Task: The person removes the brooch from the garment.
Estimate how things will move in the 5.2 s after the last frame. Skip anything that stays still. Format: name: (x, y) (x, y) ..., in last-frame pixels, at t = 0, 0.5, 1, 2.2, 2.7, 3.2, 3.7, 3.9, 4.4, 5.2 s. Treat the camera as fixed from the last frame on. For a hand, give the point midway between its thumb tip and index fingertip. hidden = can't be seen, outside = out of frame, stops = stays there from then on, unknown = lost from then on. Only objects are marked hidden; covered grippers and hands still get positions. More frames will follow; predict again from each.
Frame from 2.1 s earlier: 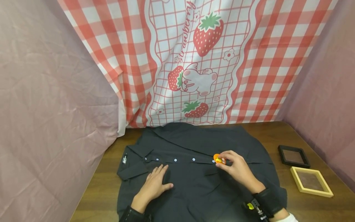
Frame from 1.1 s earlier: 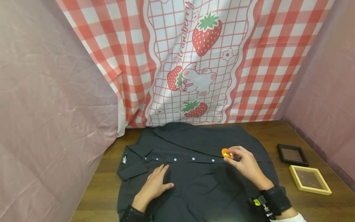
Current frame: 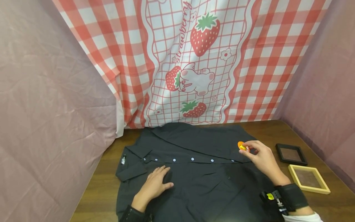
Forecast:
round orange badge brooch: (242, 146) (249, 145) (256, 144) (271, 146) (276, 145) (283, 144) (285, 146) (285, 146) (286, 148) hidden
right hand: (244, 149) (251, 148) (257, 147) (272, 147) (277, 146) (284, 145) (287, 147) stops

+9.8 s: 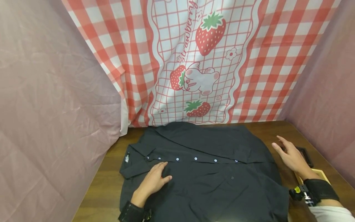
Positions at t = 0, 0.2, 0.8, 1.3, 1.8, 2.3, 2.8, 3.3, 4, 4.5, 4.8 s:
right hand: (278, 139) (278, 139) (270, 141) (267, 141) (263, 141) (256, 140) (254, 141) (248, 144) (243, 145) (236, 148) (234, 149)

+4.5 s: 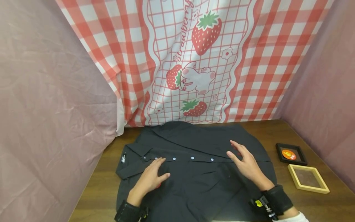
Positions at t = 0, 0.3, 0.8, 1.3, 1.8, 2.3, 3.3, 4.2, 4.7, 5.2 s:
left hand: (171, 166) (171, 165) (170, 166) (169, 167) (167, 168) (167, 169) (165, 170) (163, 172) (162, 175) (161, 176)
right hand: (232, 147) (230, 148) (224, 148) (216, 152) (208, 154) (204, 157) (198, 158) (190, 158) (185, 160) (180, 164)

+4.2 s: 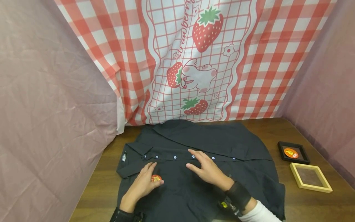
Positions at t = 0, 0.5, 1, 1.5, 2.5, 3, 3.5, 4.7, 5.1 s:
left hand: (164, 171) (163, 174) (162, 175) (161, 177) (158, 181) (157, 182) (156, 182) stops
right hand: (191, 157) (186, 159) (180, 163) (177, 166) (167, 173) (164, 174) (160, 178) (157, 181) (159, 181)

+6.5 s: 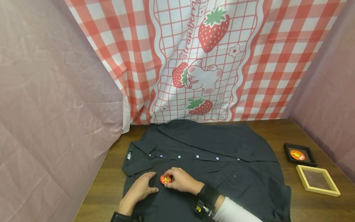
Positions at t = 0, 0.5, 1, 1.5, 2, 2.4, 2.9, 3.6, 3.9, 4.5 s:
round red badge brooch with yellow star: (166, 179) (168, 179) (168, 180) (168, 178) (168, 177) (168, 178) (169, 177) (168, 175) (169, 174) (169, 172)
right hand: (168, 181) (169, 181) (170, 181) (170, 180) (170, 179) (172, 179) (172, 178) (172, 176) (173, 175) (174, 174)

